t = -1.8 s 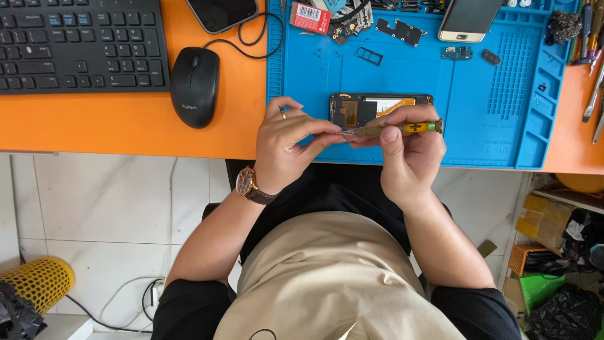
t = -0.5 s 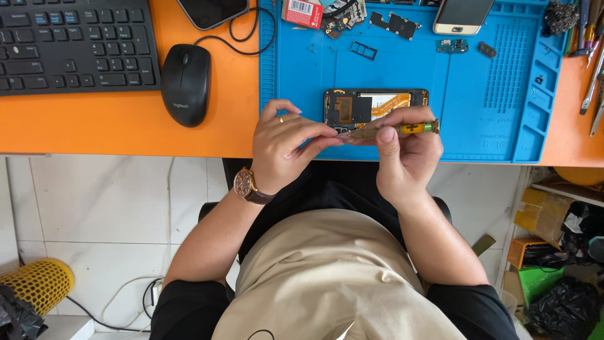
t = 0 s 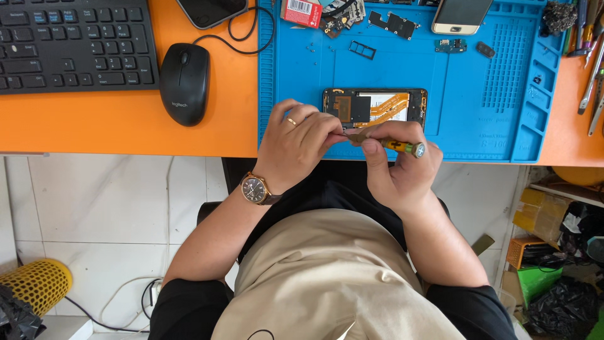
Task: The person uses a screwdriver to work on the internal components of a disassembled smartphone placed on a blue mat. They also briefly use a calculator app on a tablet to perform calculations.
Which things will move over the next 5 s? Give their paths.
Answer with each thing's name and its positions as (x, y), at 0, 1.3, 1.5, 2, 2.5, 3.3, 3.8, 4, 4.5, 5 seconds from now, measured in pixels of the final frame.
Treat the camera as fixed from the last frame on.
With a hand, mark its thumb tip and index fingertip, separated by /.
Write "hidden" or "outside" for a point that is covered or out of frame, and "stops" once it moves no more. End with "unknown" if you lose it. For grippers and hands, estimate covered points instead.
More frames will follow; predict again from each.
yellow-handled precision screwdriver: (385, 143) (365, 134) (355, 138) (383, 100) (385, 105) (392, 137) (389, 144) (385, 144) (380, 142) (386, 93)
left hand: (345, 129)/(341, 124) (276, 108)/(276, 115) (289, 106)/(281, 110) (258, 112)/(277, 122) (285, 113)/(277, 110) (331, 142)/(326, 134) (332, 141)/(329, 138) (333, 139)/(328, 137) (333, 135)/(331, 133) (273, 147)/(274, 94)
right hand: (377, 140)/(380, 136) (348, 128)/(351, 128) (337, 133)/(336, 130) (323, 139)/(365, 131) (322, 138)/(371, 141) (386, 143)/(383, 131) (380, 143)/(377, 138) (372, 143)/(369, 140) (369, 143)/(369, 138) (369, 92)/(374, 87)

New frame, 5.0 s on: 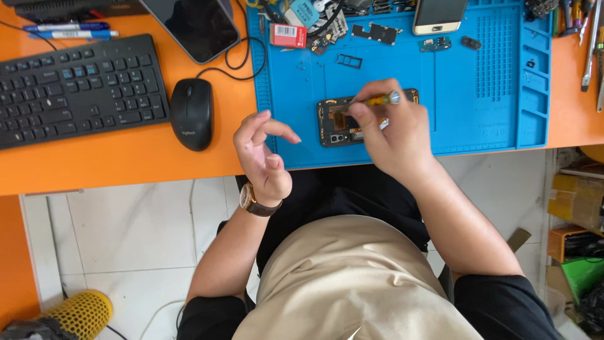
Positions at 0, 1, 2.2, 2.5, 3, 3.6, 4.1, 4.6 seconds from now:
yellow-handled precision screwdriver: (374, 101) (385, 100) (459, 52) (367, 63) (337, 58) (327, 53) (384, 104) (379, 118)
left hand: (273, 163)/(271, 116) (286, 139)/(270, 116) (319, 142)/(326, 117) (349, 146)/(335, 115) (344, 139)/(324, 111) (343, 135)/(324, 110) (343, 129)/(329, 102) (326, 128)/(323, 132)
right hand: (358, 102)/(361, 97) (311, 99)/(317, 111) (445, 45)/(441, 45) (353, 67)/(359, 64) (325, 65)/(331, 55) (317, 58)/(323, 47) (375, 103)/(372, 103) (375, 120)/(363, 117)

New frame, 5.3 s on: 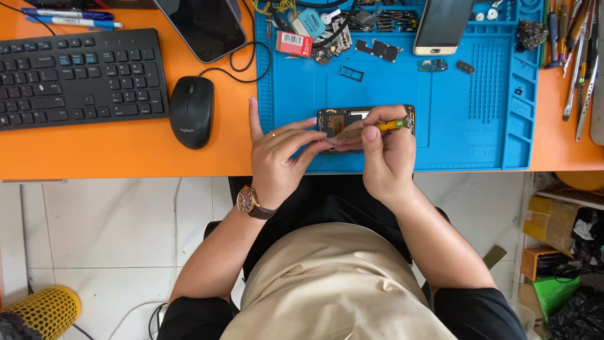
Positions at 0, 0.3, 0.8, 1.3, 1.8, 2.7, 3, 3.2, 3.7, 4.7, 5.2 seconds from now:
yellow-handled precision screwdriver: (374, 129) (373, 129) (373, 132) (375, 137) (373, 138) (466, 122) (460, 124) (452, 120) (421, 131) (380, 147) (390, 147)
left hand: (330, 141)/(324, 138) (330, 142)/(325, 138) (329, 141)/(326, 141) (331, 141)/(327, 141) (329, 140)/(330, 141) (330, 139)/(328, 140) (330, 140)/(328, 139) (331, 141)/(328, 140) (339, 146)/(333, 145) stops
right hand: (372, 130)/(364, 125) (370, 130)/(364, 124) (371, 132)/(362, 128) (370, 134)/(362, 132) (363, 136)/(359, 132) (466, 119)/(458, 116) (454, 121)/(451, 118) (437, 116)/(443, 114) (427, 132)/(413, 126) (382, 146)/(376, 141) (393, 145)/(385, 139)

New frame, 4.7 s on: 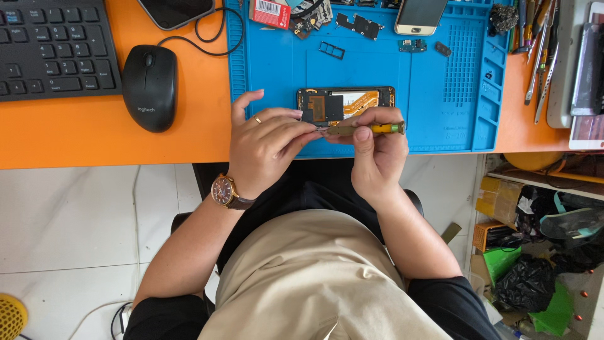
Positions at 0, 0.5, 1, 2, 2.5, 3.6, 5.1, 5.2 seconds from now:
yellow-handled precision screwdriver: (364, 129) (374, 129) (443, 114) (425, 93) (417, 103) (370, 132) (402, 126) (438, 116)
right hand: (367, 128)/(359, 123) (378, 127)/(369, 120) (448, 112)/(442, 107) (408, 87)/(447, 100) (409, 100)/(449, 117) (372, 130)/(361, 126) (407, 126)/(394, 119) (447, 118)/(430, 108)

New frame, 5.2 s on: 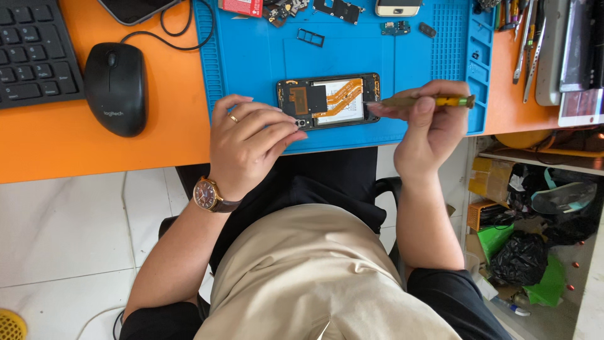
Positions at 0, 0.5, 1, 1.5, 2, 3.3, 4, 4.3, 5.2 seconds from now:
yellow-handled precision screwdriver: (423, 102) (418, 106) (397, 101) (423, 73) hidden (355, 129) (350, 128) (352, 126) (418, 106)
left hand: (303, 129)/(297, 130) (305, 125)/(300, 126) (310, 129)/(300, 127) (312, 133)/(299, 130) (310, 139)/(298, 133) (305, 127)/(302, 126) (304, 128)/(302, 127) (304, 129)/(302, 128) (310, 124)/(309, 121)
right hand: (431, 104)/(415, 94) (413, 103)/(410, 102) (395, 102)/(395, 89) (370, 114)/(394, 93) (380, 97)/(425, 103) (354, 128)/(346, 122) (347, 128)/(342, 124) (350, 127)/(343, 121) (400, 102)/(407, 99)

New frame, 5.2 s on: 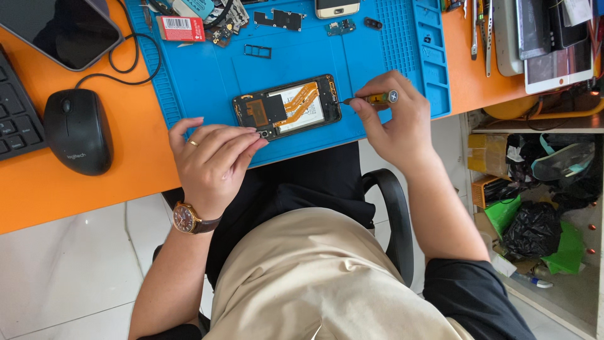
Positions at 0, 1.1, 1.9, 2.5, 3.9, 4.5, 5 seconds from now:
yellow-handled precision screwdriver: (371, 99) (356, 97) (326, 116) (303, 131) (304, 140) (304, 141) (383, 111)
left hand: (264, 135)/(262, 132) (269, 143)/(260, 144) (264, 141)/(256, 141) (262, 132)/(259, 132) (257, 125)/(256, 127) (261, 131)/(259, 131) (254, 129)/(251, 139)
right hand: (352, 98)/(360, 95) (351, 93)/(401, 99) (326, 116)/(320, 111) (295, 129)/(295, 127) (300, 138)/(295, 135) (300, 137)/(297, 134) (379, 107)/(378, 105)

